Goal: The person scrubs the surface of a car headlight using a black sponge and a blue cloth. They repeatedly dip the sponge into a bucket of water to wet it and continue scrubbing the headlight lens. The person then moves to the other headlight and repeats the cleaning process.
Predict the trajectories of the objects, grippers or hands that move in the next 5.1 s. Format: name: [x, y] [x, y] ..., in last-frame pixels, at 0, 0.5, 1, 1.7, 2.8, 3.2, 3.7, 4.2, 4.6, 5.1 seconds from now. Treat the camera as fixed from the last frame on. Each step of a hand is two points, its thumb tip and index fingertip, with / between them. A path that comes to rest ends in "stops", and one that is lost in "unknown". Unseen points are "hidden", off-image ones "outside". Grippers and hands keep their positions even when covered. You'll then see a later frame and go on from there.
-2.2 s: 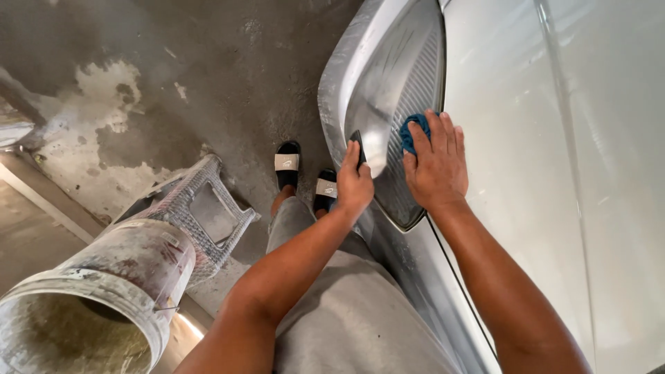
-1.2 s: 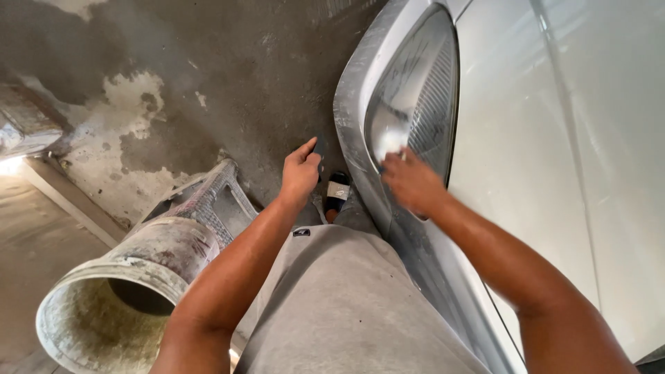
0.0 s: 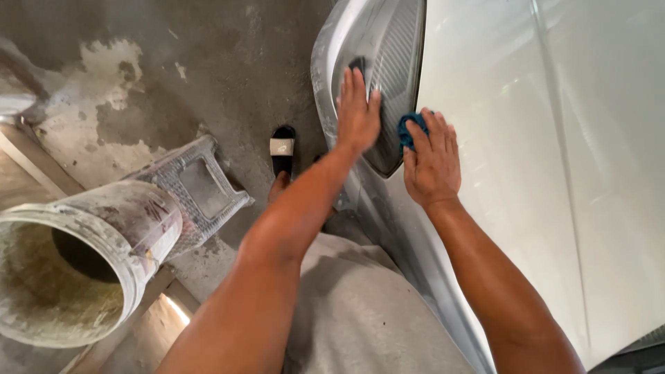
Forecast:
black sanding sponge: [357, 71] [369, 67] [365, 57] [360, 120] [364, 62] [360, 84] [362, 78] [366, 80] [355, 44] [313, 113]
blue cloth: [412, 129] [412, 133] [411, 137] [411, 109] [407, 79] [407, 76] [407, 76] [409, 75] [407, 78] [380, 4]
left hand: [380, 92]/[359, 68] [385, 101]/[367, 70] [385, 80]/[363, 53] [380, 152]/[359, 118] [376, 91]/[360, 59] [371, 112]/[355, 78] [373, 103]/[355, 70] [378, 109]/[360, 73] [364, 53]/[353, 42] [308, 117]/[313, 105]
right hand: [407, 154]/[408, 126] [409, 155]/[411, 127] [407, 157]/[409, 128] [406, 133]/[407, 103] [402, 102]/[407, 71] [402, 102]/[407, 68] [402, 100]/[408, 68] [404, 101]/[408, 69] [401, 104]/[405, 71] [370, 23]/outside

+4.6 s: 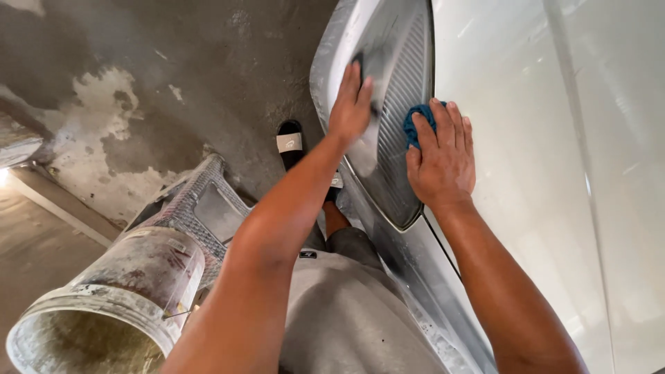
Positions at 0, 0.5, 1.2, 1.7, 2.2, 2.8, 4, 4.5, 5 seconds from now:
black sanding sponge: [357, 69] [319, 147] [281, 155] [313, 139] [392, 170] [403, 151] [404, 71] [408, 68] [415, 68]
blue cloth: [419, 122] [381, 25] [370, 26] [365, 149] [469, 121] [470, 127] [470, 121] stops
left hand: [368, 80]/[355, 64] [314, 154]/[318, 137] [285, 157]/[285, 138] [313, 151]/[313, 132] [413, 203]/[389, 162] [420, 196]/[402, 154] [434, 117]/[405, 76] [433, 114]/[407, 76] [440, 117]/[420, 75]
right hand: [414, 149]/[416, 114] [372, 48]/[377, 14] [359, 50]/[363, 20] [376, 173]/[361, 147] [452, 153]/[458, 122] stops

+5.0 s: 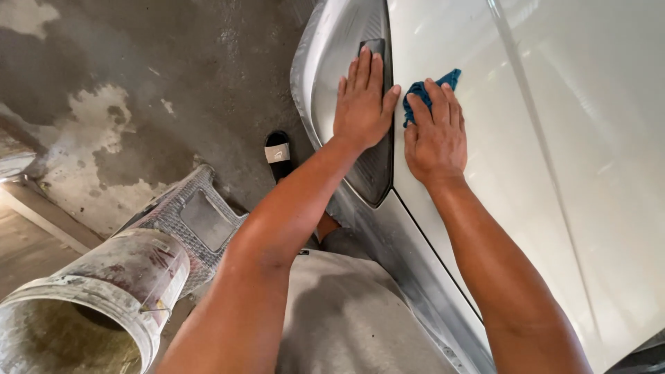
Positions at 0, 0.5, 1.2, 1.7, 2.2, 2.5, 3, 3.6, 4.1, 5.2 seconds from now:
black sanding sponge: [372, 54] [372, 57] [363, 143] [364, 153] [368, 76] [370, 38] [359, 62] [339, 70] [283, 151] [281, 153]
blue cloth: [425, 96] [424, 98] [423, 97] [424, 98] [423, 102] [425, 99] [423, 100] [378, 129] [360, 24] [339, 136]
left hand: [399, 98]/[378, 62] [396, 102]/[376, 67] [388, 187]/[364, 146] [392, 199]/[366, 158] [393, 119]/[370, 81] [395, 72]/[371, 39] [384, 90]/[359, 58] [346, 90]/[337, 68] [285, 146]/[290, 134] [286, 155]/[283, 138]
right hand: [411, 129]/[410, 99] [412, 130]/[410, 100] [412, 128]/[411, 100] [411, 133]/[411, 104] [411, 131]/[412, 101] [411, 133]/[412, 103] [411, 133]/[410, 104] [363, 168]/[357, 147] [337, 63]/[341, 41] [346, 176]/[335, 159]

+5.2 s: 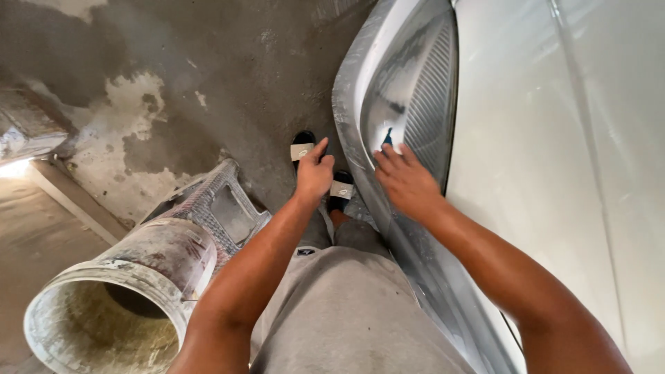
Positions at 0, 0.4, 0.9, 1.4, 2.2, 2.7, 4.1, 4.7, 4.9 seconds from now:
black sanding sponge: [324, 156] [388, 141] [384, 137] [391, 154] [414, 91] [376, 101] [364, 121] [384, 168] [370, 148]
blue cloth: [388, 145] [436, 130] [437, 132] [436, 132] [443, 130] [439, 130] stops
left hand: [330, 158]/[327, 141] [416, 165]/[389, 141] [406, 165]/[383, 138] [413, 184]/[389, 154] [421, 121]/[412, 90] [395, 119]/[373, 104] [383, 132]/[360, 123] [414, 185]/[381, 168] [396, 158]/[367, 146]
right hand: [391, 185]/[380, 167] [425, 160]/[424, 133] [427, 156]/[428, 130] [428, 156]/[429, 130] [434, 153]/[437, 129] [430, 154]/[432, 129] [428, 157]/[430, 130] stops

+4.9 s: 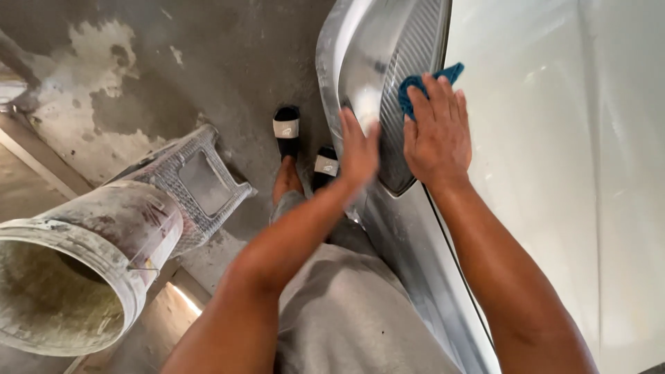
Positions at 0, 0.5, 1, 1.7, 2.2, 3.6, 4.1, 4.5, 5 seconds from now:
black sanding sponge: [347, 112] [343, 81] [349, 68] [376, 120] [379, 105] [281, 87] [265, 91] [258, 148] [196, 272]
blue cloth: [420, 90] [421, 89] [421, 90] [423, 92] [423, 91] outside [382, 85] [365, 127] [361, 185]
left hand: [375, 125]/[345, 110] [367, 98]/[342, 85] [372, 85]/[348, 70] [395, 153]/[372, 114] [391, 140]/[378, 104] [276, 91]/[280, 74] [264, 93]/[271, 75] [247, 146]/[257, 125] [191, 283]/[183, 261]
right hand: [407, 126]/[411, 94] [409, 118]/[413, 87] [410, 119]/[412, 87] [412, 119]/[417, 89] [410, 121]/[416, 90] [361, 31]/[369, 9] [374, 130]/[366, 104] [364, 167]/[360, 156] [360, 178]/[358, 163]

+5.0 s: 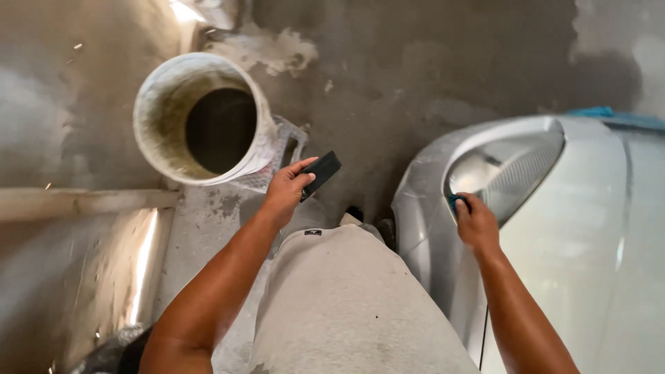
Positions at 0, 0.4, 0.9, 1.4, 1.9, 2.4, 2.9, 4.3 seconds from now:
black sanding sponge: [320, 172] [237, 175] [154, 167] [141, 166] [164, 163] [193, 157] [183, 142] [194, 113]
blue cloth: [457, 205] [342, 169] [204, 120] [160, 112] [201, 112] [229, 124] [184, 124] [194, 98]
left hand: [313, 176]/[319, 161] [234, 181]/[230, 161] [149, 175]/[147, 155] [136, 172]/[134, 155] [162, 168]/[157, 156] [192, 163]/[186, 155] [184, 149]/[175, 139] [190, 126]/[191, 115]
right hand: [458, 201]/[458, 195] [343, 176]/[347, 153] [220, 113]/[218, 107] [152, 76]/[147, 65] [231, 128]/[235, 114] [246, 153]/[234, 130] [198, 127]/[202, 120] [173, 68]/[176, 72]

